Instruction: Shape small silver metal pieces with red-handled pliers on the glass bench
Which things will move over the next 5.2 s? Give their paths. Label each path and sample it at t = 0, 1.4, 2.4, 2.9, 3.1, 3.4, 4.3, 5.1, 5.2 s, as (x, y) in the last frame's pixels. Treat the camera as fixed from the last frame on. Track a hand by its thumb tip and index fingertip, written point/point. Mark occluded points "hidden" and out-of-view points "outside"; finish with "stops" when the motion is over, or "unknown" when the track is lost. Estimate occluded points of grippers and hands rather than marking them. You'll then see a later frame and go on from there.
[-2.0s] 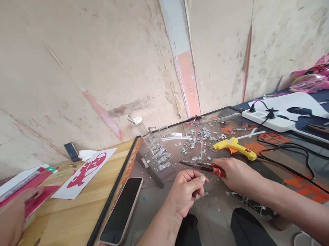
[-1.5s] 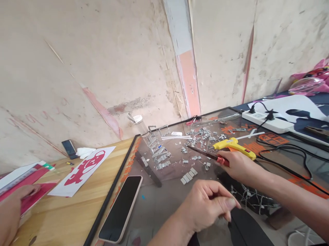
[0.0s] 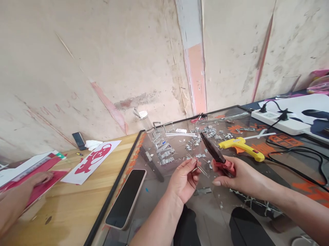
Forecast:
red-handled pliers: (223, 163) (218, 166) (226, 157) (233, 159) (232, 161) (228, 166) (225, 168) stops
small silver metal wire pieces: (199, 167) (206, 173) (197, 165) (198, 163) (199, 162) (207, 169) (210, 171) stops
left hand: (196, 161)/(195, 160) (209, 169)/(204, 170) (203, 167)/(200, 167) (201, 166)/(200, 166) (202, 166)/(202, 167) (211, 173)/(210, 174) (216, 175)/(214, 177) stops
right hand: (212, 182)/(215, 173) (211, 185)/(209, 172) (221, 164)/(221, 166) (238, 162)/(230, 159) (236, 163)/(231, 165) (232, 169)/(234, 175) (228, 174)/(236, 179) (224, 175)/(234, 179) (224, 175)/(234, 178)

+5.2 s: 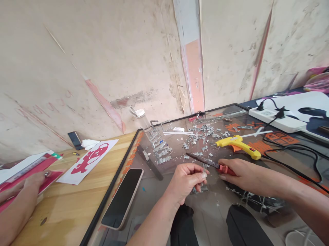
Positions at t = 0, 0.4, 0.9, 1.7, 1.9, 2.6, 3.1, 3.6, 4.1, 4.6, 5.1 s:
red-handled pliers: (220, 168) (217, 168) (215, 167) (213, 164) (214, 166) (214, 166) (216, 163) (213, 165) (214, 167) (228, 152) (232, 157)
small silver metal wire pieces: (205, 170) (202, 171) (201, 169) (201, 168) (202, 169) (202, 168) (203, 167) (200, 165) (200, 168) (189, 156) (185, 154)
left hand: (210, 175)/(208, 176) (207, 175)/(204, 177) (207, 174)/(205, 176) (206, 171)/(203, 175) (206, 172)/(203, 177) (207, 173)/(204, 177) (206, 171)/(204, 175) (202, 165)/(205, 171) (200, 168)/(202, 174) (190, 158)/(193, 162) (187, 157)/(188, 158)
right hand: (220, 173)/(230, 177) (217, 172)/(225, 176) (216, 171)/(222, 175) (215, 168)/(216, 170) (215, 171)/(218, 173) (215, 170)/(218, 172) (219, 164)/(221, 168) (218, 165)/(220, 169) (218, 171)/(220, 173) (230, 155)/(234, 159) (240, 159)/(239, 159)

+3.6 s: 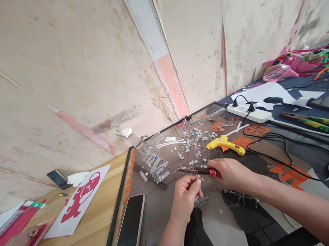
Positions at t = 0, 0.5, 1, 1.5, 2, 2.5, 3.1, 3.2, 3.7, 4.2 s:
red-handled pliers: (209, 172) (210, 175) (219, 156) (223, 157) (226, 164) (225, 162) (231, 162) stops
small silver metal wire pieces: (198, 178) (199, 180) (185, 172) (182, 170) (185, 172) (191, 181) (194, 183) (194, 181) (192, 177) (196, 180)
left hand: (200, 179)/(203, 182) (198, 182)/(202, 186) (187, 174)/(190, 177) (184, 174)/(185, 173) (187, 174)/(188, 174) (191, 177)/(190, 176) (196, 180)/(194, 183) (195, 179)/(194, 181) (195, 178)/(193, 179) (199, 180)/(201, 185)
right hand: (213, 172)/(216, 175) (215, 178)/(217, 179) (221, 159)/(225, 161) (231, 158)/(230, 158) (230, 168)/(231, 162) (215, 168)/(211, 159) (201, 193)/(187, 174) (201, 190)/(188, 173) (198, 187)/(191, 169) (193, 177)/(198, 179)

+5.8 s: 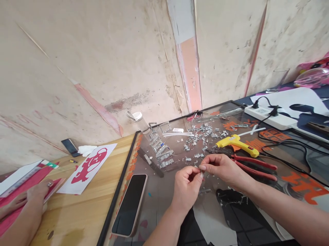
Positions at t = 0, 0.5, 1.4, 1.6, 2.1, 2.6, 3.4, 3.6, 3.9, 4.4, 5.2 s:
small silver metal wire pieces: (202, 171) (204, 172) (204, 173) (204, 171) (204, 173) (204, 173) (200, 167) (200, 167) (200, 167) (200, 168) (211, 150)
left hand: (202, 172)/(203, 178) (205, 174)/(205, 181) (207, 177)/(208, 181) (206, 174)/(207, 178) (206, 174)/(209, 179) (207, 177)/(209, 182) (204, 171)/(208, 174) (204, 171)/(207, 175) (205, 172)/(207, 176) (205, 172)/(207, 177) (198, 164)/(199, 166)
right hand: (200, 166)/(203, 170) (203, 165)/(208, 171) (201, 166)/(207, 171) (203, 161)/(206, 170) (204, 167)/(206, 171) (201, 166)/(207, 171) (201, 166)/(204, 169) (201, 166)/(204, 169) (201, 168)/(202, 168) (200, 167)/(203, 170) (212, 146)/(212, 152)

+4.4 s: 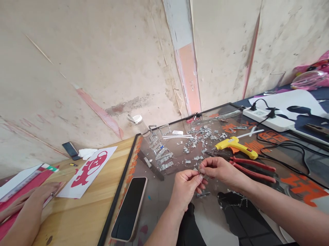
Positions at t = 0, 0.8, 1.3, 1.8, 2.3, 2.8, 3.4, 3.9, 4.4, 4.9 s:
small silver metal wire pieces: (199, 170) (210, 152) (211, 151) (205, 167) (202, 174) (200, 170) (201, 170) (201, 169) (201, 176) (200, 169)
left hand: (204, 175)/(206, 179) (197, 166)/(198, 168) (199, 153)/(201, 151) (209, 172)/(209, 174) (207, 176)/(205, 178) (205, 176)/(201, 178) (204, 174)/(200, 176) stops
right hand: (199, 170)/(202, 172) (211, 149)/(211, 155) (211, 149)/(213, 154) (205, 162)/(208, 167) (200, 170)/(203, 176) unknown

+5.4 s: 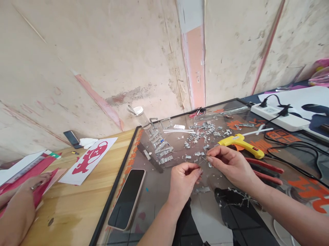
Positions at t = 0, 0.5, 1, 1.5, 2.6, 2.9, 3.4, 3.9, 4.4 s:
small silver metal wire pieces: (201, 165) (201, 166) (199, 170) (197, 163) (198, 164) (200, 164) (198, 162) (199, 162) (181, 152)
left hand: (204, 169)/(201, 170) (204, 172)/(202, 166) (205, 170)/(206, 178) (198, 164)/(199, 167) (201, 166)/(202, 170) (202, 166)/(203, 168) (199, 163)/(200, 168) (199, 166)/(199, 167) (182, 158)/(181, 157)
right hand: (208, 158)/(211, 159) (207, 162)/(208, 164) (205, 168)/(199, 169) (203, 169)/(202, 168) (202, 164)/(201, 165) (200, 162)/(203, 166) (200, 163)/(201, 166) (203, 163)/(202, 165) (202, 172)/(202, 170)

